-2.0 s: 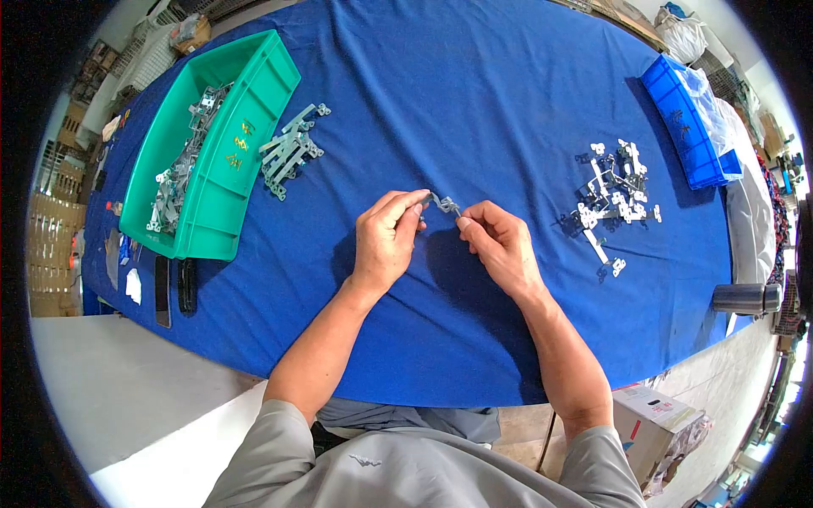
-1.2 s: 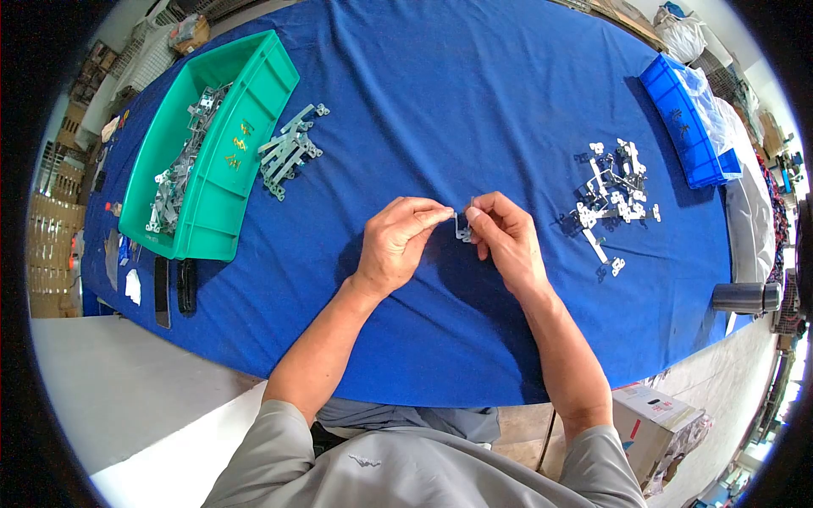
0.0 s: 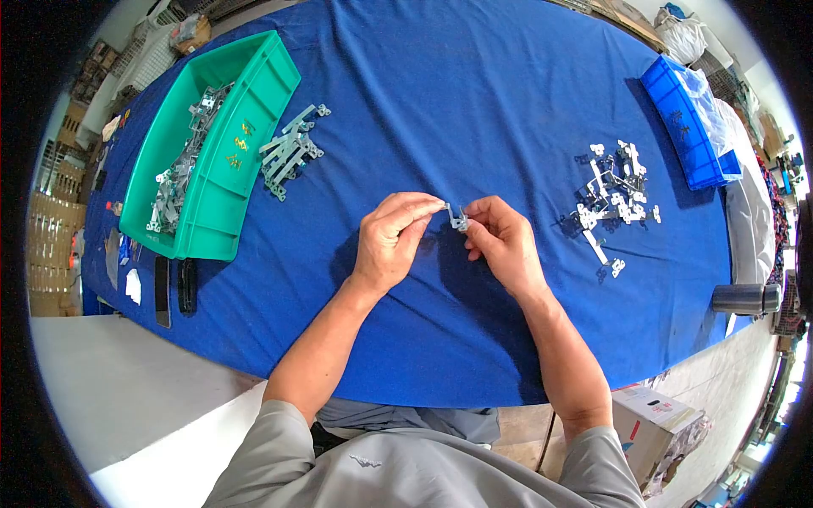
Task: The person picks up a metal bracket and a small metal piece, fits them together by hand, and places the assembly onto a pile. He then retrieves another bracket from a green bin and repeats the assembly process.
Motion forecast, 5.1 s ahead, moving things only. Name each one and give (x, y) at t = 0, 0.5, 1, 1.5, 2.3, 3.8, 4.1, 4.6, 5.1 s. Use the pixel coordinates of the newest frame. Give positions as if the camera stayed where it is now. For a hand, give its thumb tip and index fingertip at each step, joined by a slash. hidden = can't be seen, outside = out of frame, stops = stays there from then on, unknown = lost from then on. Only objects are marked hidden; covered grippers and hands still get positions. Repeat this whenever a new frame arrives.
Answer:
bent metal bracket: (452, 217) (454, 220) (440, 202) (455, 221) (439, 202) (443, 203) (452, 215) (452, 219) (440, 201)
thin metal pin: (470, 207) (485, 197) (459, 214) (459, 215) (459, 215) hidden hidden (483, 198) (460, 214)
left hand: (425, 214)/(438, 205) (429, 216)/(441, 204) (417, 206)/(426, 193) (429, 218)/(442, 208) (416, 206)/(427, 194) (418, 208)/(429, 194) (422, 215)/(438, 201) (426, 215)/(439, 204) (417, 207)/(428, 195)
right hand: (466, 220)/(463, 218) (480, 205)/(469, 202) (461, 221)/(459, 224) (470, 212)/(459, 211) (460, 221)/(458, 226) (464, 219)/(461, 223) (468, 218)/(462, 218) (483, 201)/(473, 207) (462, 221)/(461, 226)

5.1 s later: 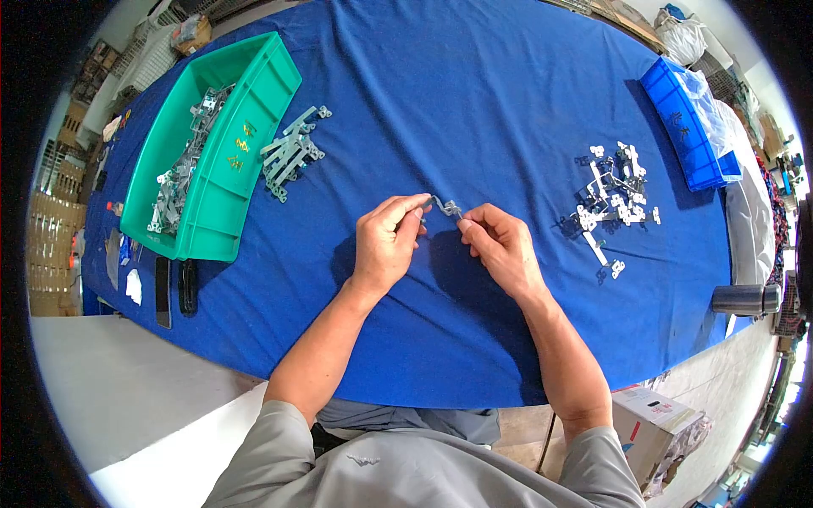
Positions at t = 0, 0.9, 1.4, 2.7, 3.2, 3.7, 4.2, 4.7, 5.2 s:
bent metal bracket: (441, 203) (456, 225) (443, 208) (440, 204) (444, 206) stops
thin metal pin: (461, 216) (487, 199) hidden (464, 209) (469, 209) (475, 208) (481, 208) (459, 214) hidden
left hand: (418, 209)/(429, 196) (429, 221)/(442, 210) (420, 212)/(430, 201) (416, 210)/(427, 196) (418, 212)/(431, 197) (424, 221)/(439, 203) (418, 214)/(432, 201) stops
right hand: (462, 223)/(461, 228) (481, 205)/(475, 213) (460, 223)/(459, 229) (466, 219)/(460, 222) (460, 222)/(459, 227) (462, 221)/(463, 216) (495, 198)/(486, 202) (462, 223)/(459, 229) (463, 222)/(464, 226)

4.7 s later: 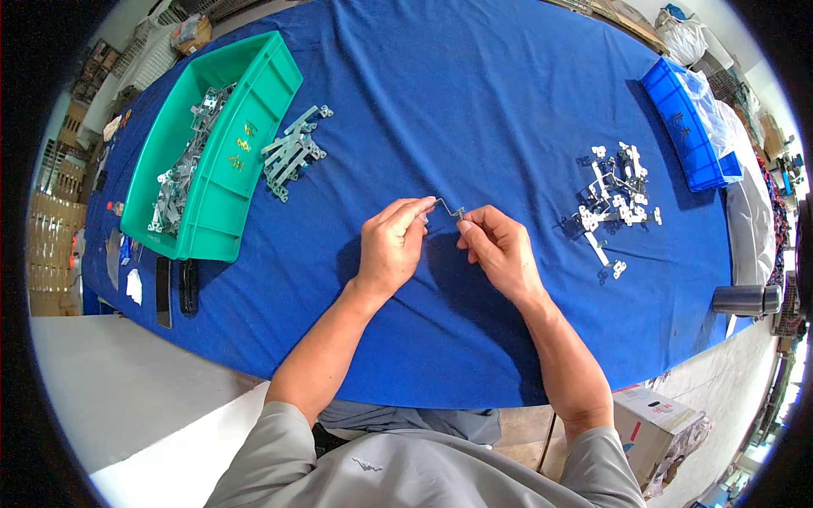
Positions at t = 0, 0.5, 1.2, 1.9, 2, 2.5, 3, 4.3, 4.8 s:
bent metal bracket: (446, 206) (449, 210) (459, 220) (444, 205) (445, 206) (449, 209) (454, 213) (445, 204) (445, 205)
right hand: (464, 224)/(461, 230) (465, 222)/(466, 226) (478, 213)/(477, 214) (467, 221)/(466, 223) (467, 224)/(466, 225) (467, 223)/(472, 224) (465, 225)/(468, 224) stops

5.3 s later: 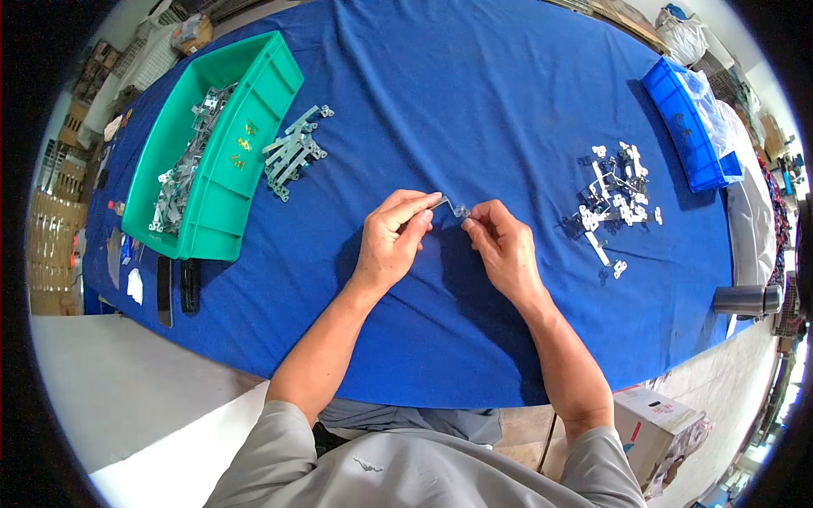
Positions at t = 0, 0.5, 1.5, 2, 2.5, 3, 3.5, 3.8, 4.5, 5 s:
bent metal bracket: (451, 204) (457, 215) (445, 207) (450, 210) (461, 222) (446, 206) (453, 213) (459, 220) (450, 209) (460, 222)
right hand: (468, 223)/(472, 222) (470, 221)/(471, 219) (461, 224)/(461, 229) (466, 224)/(469, 221) (479, 212)/(477, 208) (462, 223)/(460, 226) (461, 222)/(466, 220) (482, 210)/(479, 211) (465, 223)/(467, 225) (476, 213)/(476, 213)

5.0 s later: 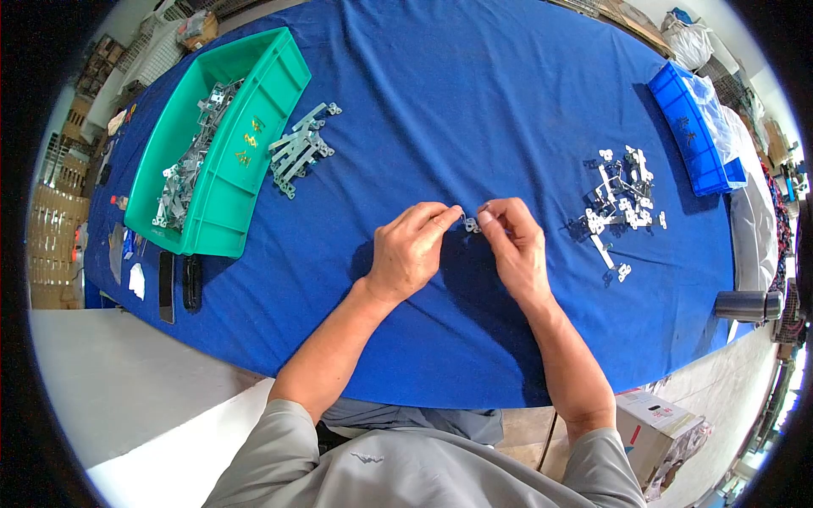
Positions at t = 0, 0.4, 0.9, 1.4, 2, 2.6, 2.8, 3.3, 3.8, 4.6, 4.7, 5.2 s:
bent metal bracket: (467, 222) (453, 205) (459, 212) (470, 226) hidden hidden hidden hidden hidden hidden hidden hidden
bunch of metal brackets: (301, 150) (301, 150) (301, 150) (301, 150) (301, 150) (319, 127) (320, 128) (336, 136) (182, 111) hidden hidden hidden
bent metal bracket: (603, 253) (603, 253) (603, 253) (603, 253) (603, 253) (603, 253) (603, 253) (603, 253) (603, 253) (603, 253) (603, 253) (590, 230)
left hand: (439, 224)/(458, 208) (427, 208)/(442, 196) (435, 217)/(451, 200) (444, 228)/(460, 215) (317, 178)/(310, 145) (323, 143)/(301, 102) (314, 146)/(307, 107) (323, 153)/(328, 105) (173, 120)/(169, 104) (398, 63)/(413, 36) (536, 147)/(542, 131) (590, 206)/(602, 195)
right hand: (484, 214)/(484, 214) (469, 223)/(465, 226) (470, 227)/(480, 220) (500, 206)/(498, 209) (493, 209)/(496, 210) (492, 212)/(493, 212) (493, 213)/(492, 213) (490, 210)/(493, 213) (488, 212)/(490, 212) (481, 216)/(483, 215) (479, 219)/(481, 215) (472, 222)/(470, 217)

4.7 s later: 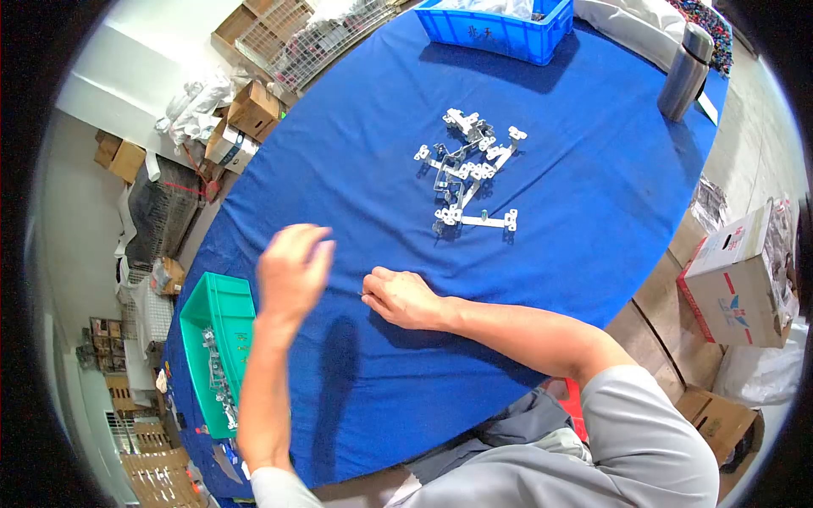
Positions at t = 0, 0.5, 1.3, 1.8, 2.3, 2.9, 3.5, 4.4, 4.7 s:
bent metal bracket: (480, 221) (456, 220) (362, 234) (362, 327) (357, 332) stops
left hand: (326, 246)/(322, 232) (433, 209)/(438, 188) (351, 209)/(347, 185) (350, 312)/(343, 294) (340, 329)/(321, 311) (263, 455)/(248, 459) (268, 456)/(257, 452) (252, 474)/(252, 477) (309, 432)/(321, 442)

